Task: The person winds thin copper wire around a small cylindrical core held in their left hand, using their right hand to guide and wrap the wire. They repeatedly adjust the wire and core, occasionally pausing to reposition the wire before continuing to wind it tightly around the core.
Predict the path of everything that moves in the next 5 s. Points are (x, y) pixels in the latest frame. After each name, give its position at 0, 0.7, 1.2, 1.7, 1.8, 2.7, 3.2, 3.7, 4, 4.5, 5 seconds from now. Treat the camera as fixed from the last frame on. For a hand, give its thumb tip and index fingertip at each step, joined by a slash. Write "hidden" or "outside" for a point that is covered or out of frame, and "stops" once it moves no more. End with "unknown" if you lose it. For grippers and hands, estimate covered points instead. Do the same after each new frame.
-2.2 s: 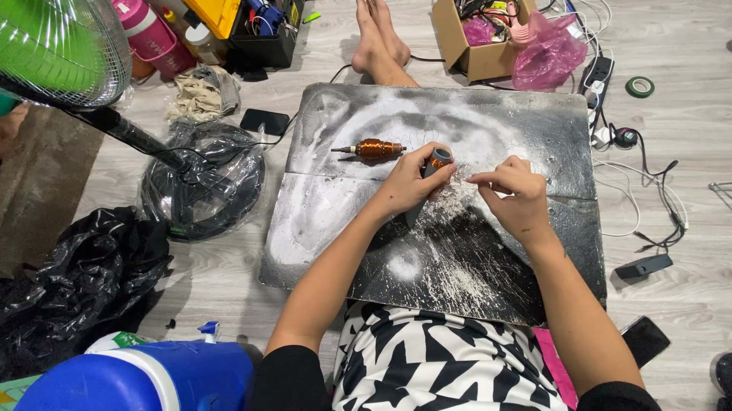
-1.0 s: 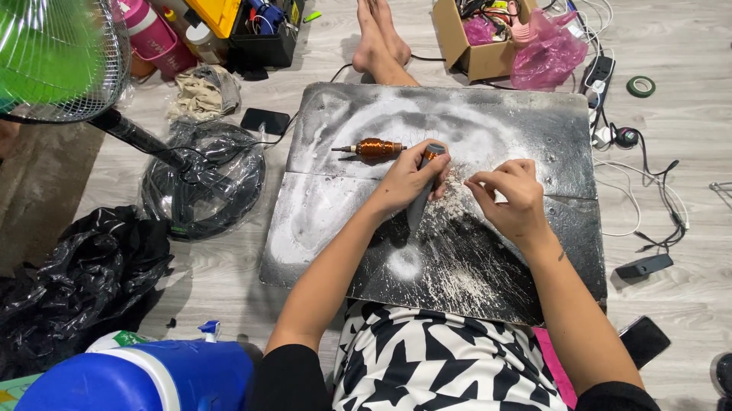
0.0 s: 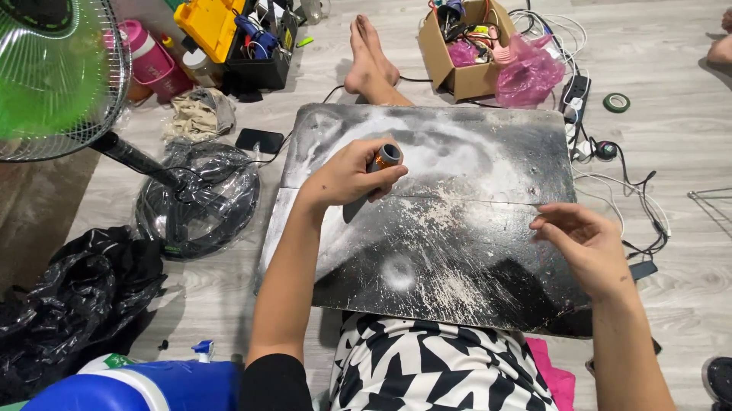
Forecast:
gray tube core with copper winding: (377, 168) (433, 190) (431, 203) (434, 233) (433, 226) (430, 240) (423, 203) (430, 201) (426, 231) (409, 208) (404, 206)
thin copper wire strand: (503, 208) (457, 205) (457, 210) (451, 221) (447, 223) (450, 222) (444, 213) (444, 203) (443, 209) (436, 207) (439, 203)
left hand: (406, 173)/(392, 176) (449, 204)/(445, 198) (444, 220)/(442, 201) (441, 246)/(438, 236) (440, 242)/(435, 234) (438, 252)/(435, 250) (430, 210)/(423, 205) (452, 209)/(422, 216) (435, 246)/(422, 248) (427, 217)/(420, 220) (429, 199)/(418, 214)
right hand: (541, 233)/(538, 209) (455, 214)/(461, 203) (458, 213)/(456, 212) (460, 224)/(458, 218) (458, 227)/(457, 222) (454, 222)/(451, 221) (446, 221)/(443, 216) (449, 202)/(444, 197) (446, 212)/(445, 210) (440, 214)/(435, 211) (444, 207)/(437, 200)

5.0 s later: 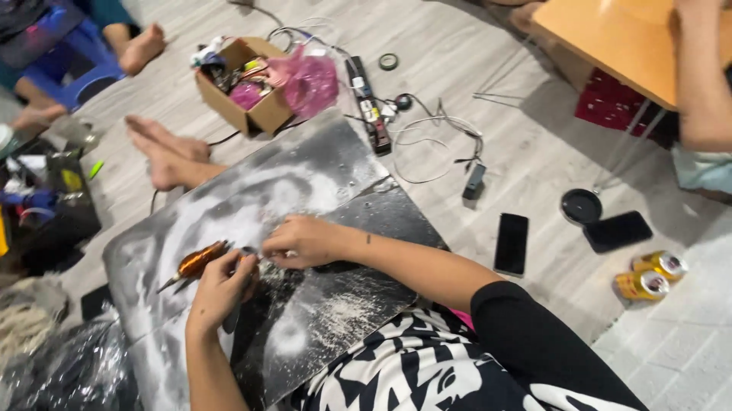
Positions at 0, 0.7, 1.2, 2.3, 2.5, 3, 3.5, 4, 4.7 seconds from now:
gray tube core with copper winding: (239, 277) (250, 266) (246, 251) (224, 256) (213, 258) (211, 265) (203, 264) (200, 263) (225, 255)
thin copper wire strand: (272, 252) (270, 246) hidden (258, 243) (256, 242) (264, 229) (266, 221) (269, 222) (256, 235)
left hand: (258, 257)/(260, 274) (262, 251)/(265, 258) (254, 244)/(260, 243) (236, 237)/(244, 243) (217, 236)/(228, 237) (193, 237)/(203, 241) (199, 235)/(208, 242) (196, 236)/(204, 249) (234, 233)/(239, 241)
right hand: (276, 253)/(264, 253) (278, 249)/(272, 251) (271, 250)/(262, 244) (269, 249)/(253, 230) (266, 248)/(251, 227) (280, 196)/(267, 193) (301, 160)/(297, 148) (319, 148)/(315, 144) (263, 235)/(253, 233)

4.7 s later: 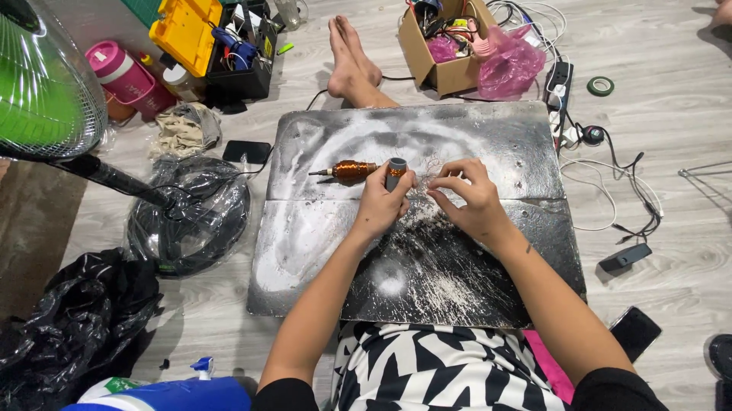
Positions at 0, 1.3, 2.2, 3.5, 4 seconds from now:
thin copper wire strand: (427, 183) (424, 184) (422, 190) (427, 189) (437, 143)
left hand: (412, 171)/(410, 180) (410, 171)/(411, 179) (404, 169)/(406, 177) (412, 175)/(413, 184) (422, 188)/(412, 197)
right hand: (430, 186)/(428, 180) (429, 187)/(435, 180) (427, 195)/(423, 185) (433, 192)/(434, 183) (513, 55)/(549, 5)

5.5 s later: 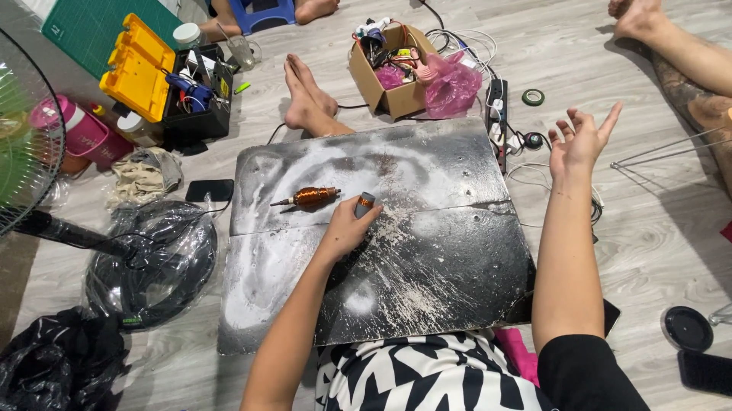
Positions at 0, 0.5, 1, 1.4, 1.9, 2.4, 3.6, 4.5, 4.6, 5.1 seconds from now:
thin copper wire strand: (383, 164) (383, 164) (383, 164) (383, 164) (377, 203) (373, 191) (370, 198) (377, 199) stops
left hand: (381, 208)/(376, 214) (382, 208)/(378, 212) (384, 204)/(376, 213) (378, 202)/(376, 209) (372, 195)/(373, 204) (377, 203)/(376, 210) (371, 197)/(369, 206) (371, 196)/(368, 202) (370, 195)/(366, 198) (378, 196)/(371, 204)
right hand: (580, 117)/(621, 104) (660, 161)/(682, 156) unknown

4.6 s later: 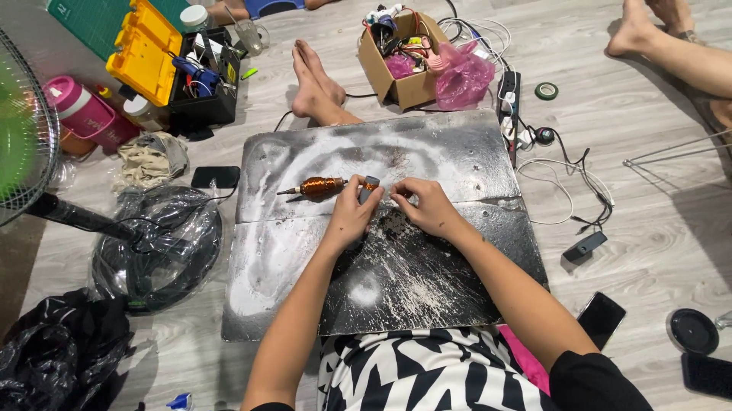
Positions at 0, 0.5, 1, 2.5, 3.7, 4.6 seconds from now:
gray tube core with copper winding: (365, 198) (369, 195) (379, 192) (368, 194) stops
left hand: (381, 188)/(376, 190) (390, 189)/(381, 197) (391, 199)/(387, 188) (385, 192)/(368, 193) stops
right hand: (395, 196)/(393, 197) (392, 196)/(388, 193) (395, 198)/(392, 196) (389, 207)/(381, 178) (386, 197)/(386, 196) (388, 196)/(389, 193)

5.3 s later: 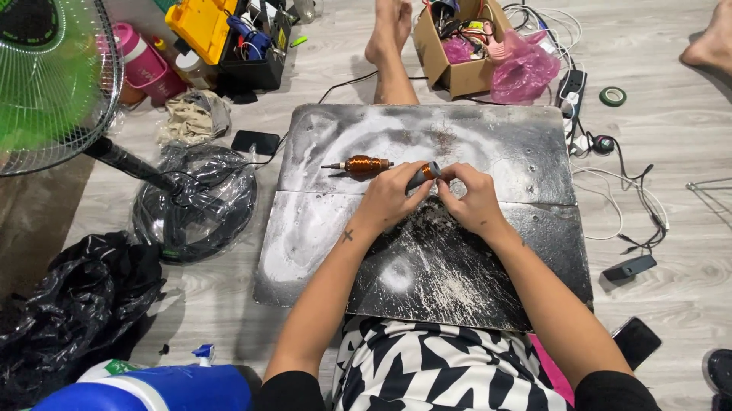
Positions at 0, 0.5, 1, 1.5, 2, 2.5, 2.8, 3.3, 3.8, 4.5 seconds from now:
gray tube core with copper winding: (419, 178) (426, 174) (420, 173) (408, 174) (405, 177) (405, 178) (394, 175) (383, 167) (380, 164) (381, 171)
thin copper wire strand: (439, 178) (444, 173) (444, 173) (445, 172) (453, 166) (447, 176) (450, 176) (438, 194) stops
left hand: (431, 181)/(426, 165) (440, 178)/(434, 164) (441, 169)/(433, 168) (423, 159)/(427, 164) (416, 153)/(422, 159) (417, 155)/(422, 161) (406, 149)/(412, 155) (395, 144)/(402, 149) (386, 139)/(393, 145) (394, 148)/(399, 154)
right hand: (439, 181)/(440, 179) (443, 180)/(444, 173) (448, 180)/(444, 173) (452, 172)/(447, 170) (462, 164)/(453, 163) (448, 180)/(451, 173) (477, 159)/(483, 166) (511, 136)/(517, 168) (497, 151)/(486, 131) (483, 151)/(482, 154)

